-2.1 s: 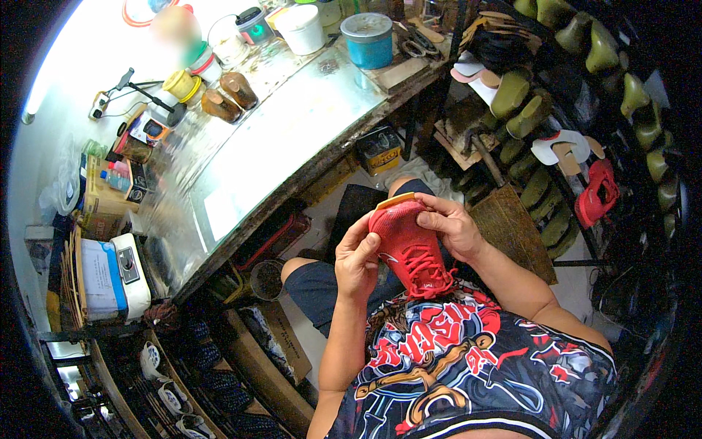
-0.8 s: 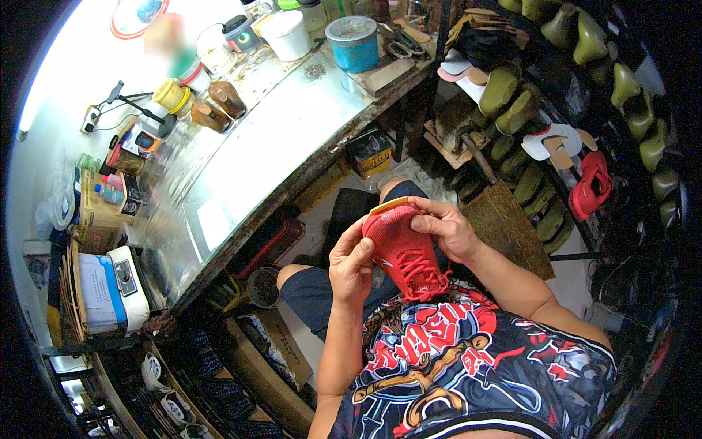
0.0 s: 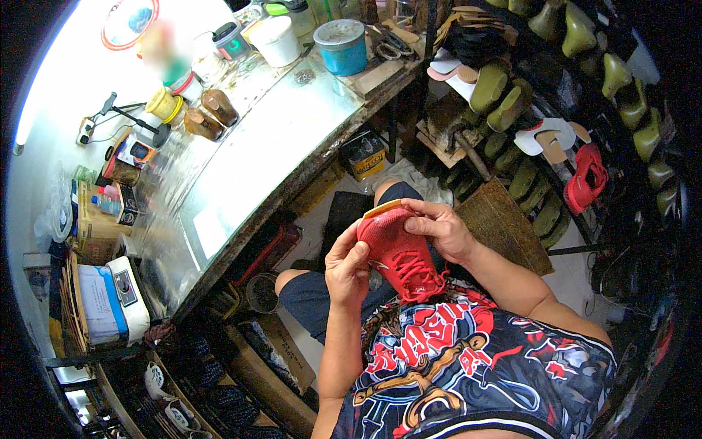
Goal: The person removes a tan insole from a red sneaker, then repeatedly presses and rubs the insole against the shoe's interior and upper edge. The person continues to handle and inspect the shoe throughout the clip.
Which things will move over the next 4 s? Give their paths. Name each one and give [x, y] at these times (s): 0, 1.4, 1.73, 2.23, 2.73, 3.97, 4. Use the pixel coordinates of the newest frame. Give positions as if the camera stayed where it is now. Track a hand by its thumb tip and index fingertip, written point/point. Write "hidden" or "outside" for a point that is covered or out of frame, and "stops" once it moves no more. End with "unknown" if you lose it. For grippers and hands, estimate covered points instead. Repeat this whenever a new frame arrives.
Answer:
red sneaker with tan sole: [399, 251] [398, 248] [394, 250] [399, 245] [398, 246] [346, 273] [348, 274]
left hand: [363, 243]/[359, 219] [357, 233]/[359, 212] [358, 236]/[362, 214] [370, 235]/[368, 212] [368, 234]/[366, 212] [298, 281]/[300, 265] [301, 282]/[303, 266]
right hand: [407, 223]/[393, 206] [403, 212]/[389, 202] [397, 214]/[384, 203] [402, 207]/[385, 201] [402, 208]/[387, 202] [311, 249]/[311, 252] [313, 251]/[315, 254]

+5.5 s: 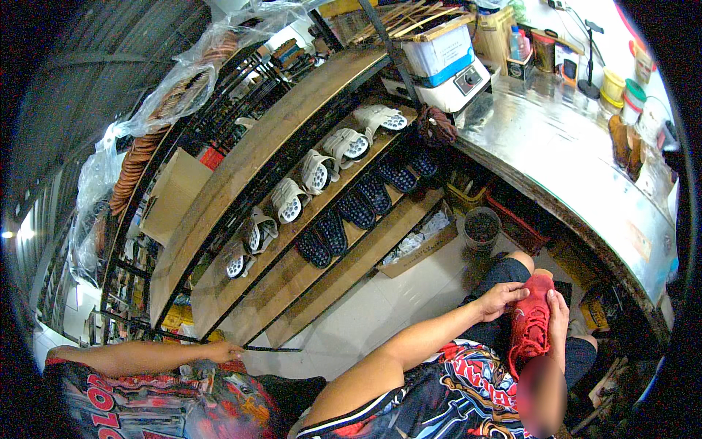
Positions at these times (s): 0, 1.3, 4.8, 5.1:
red sneaker with tan sole: [532, 323] [544, 324] [536, 341] [536, 341]
left hand: [527, 290]/[535, 288] [527, 284]/[527, 286] [514, 288]/[517, 280] [510, 284]/[512, 282]
right hand: [551, 291]/[545, 291] [570, 289]/[555, 284] [549, 303]/[533, 302] [549, 303]/[533, 303]

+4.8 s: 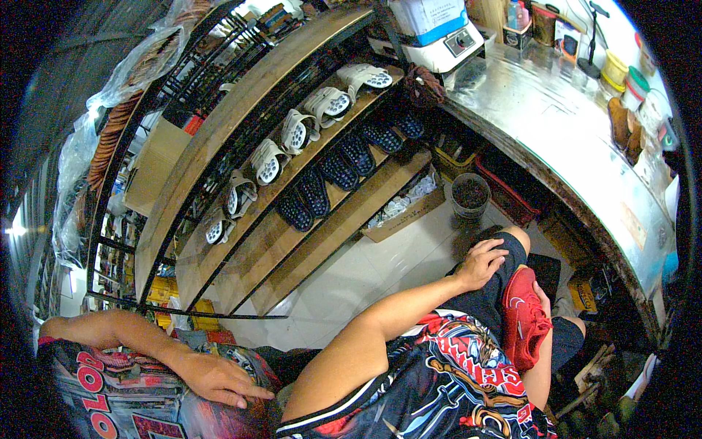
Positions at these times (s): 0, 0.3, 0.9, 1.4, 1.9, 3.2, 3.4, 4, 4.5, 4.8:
red sneaker with tan sole: [523, 317] [523, 317] [523, 317] [523, 317] [526, 317] [510, 288] stops
left hand: [503, 259]/[505, 251] [499, 255]/[500, 252] [505, 269]/[508, 247] [505, 263]/[507, 247] [506, 265]/[511, 250] [513, 229]/[538, 244] [515, 230]/[538, 244] [514, 228]/[538, 238] stops
right hand: [538, 278]/[521, 276] [538, 279]/[522, 277] [537, 279]/[521, 277] [537, 278]/[521, 275] [546, 278]/[525, 277] [550, 260]/[540, 250] [551, 262]/[541, 249] [553, 261]/[541, 243] [551, 261]/[539, 249] [551, 262]/[540, 242]

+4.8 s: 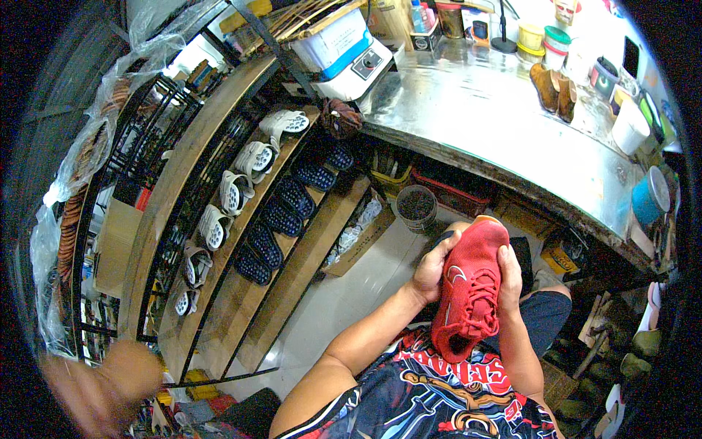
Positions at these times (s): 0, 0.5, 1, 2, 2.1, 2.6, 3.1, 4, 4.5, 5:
right hand: [505, 248]/[489, 232] [504, 246]/[489, 234] [506, 245]/[489, 233] [508, 244]/[492, 230] [509, 244]/[493, 229] [508, 243]/[493, 228] [508, 242]/[492, 228] [507, 241]/[493, 230] [506, 241]/[492, 231] [517, 238]/[501, 223]

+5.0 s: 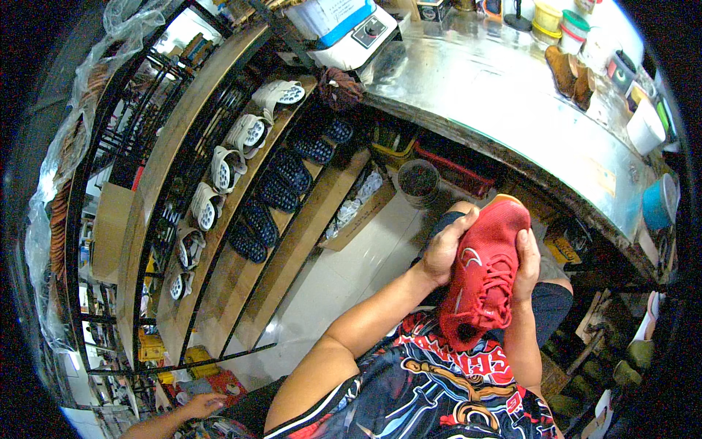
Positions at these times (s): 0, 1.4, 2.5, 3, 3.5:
red sneaker with tan sole: [484, 271] [529, 273] [526, 281] [520, 285] [516, 284]
left hand: [474, 212]/[496, 211] [506, 241]/[515, 229] [502, 245]/[514, 239] [497, 233]/[508, 239] [494, 232]/[504, 236]
right hand: [526, 230]/[510, 211] [563, 234]/[543, 219] [553, 251]/[543, 232] [547, 256]/[536, 235] [538, 254]/[530, 238]

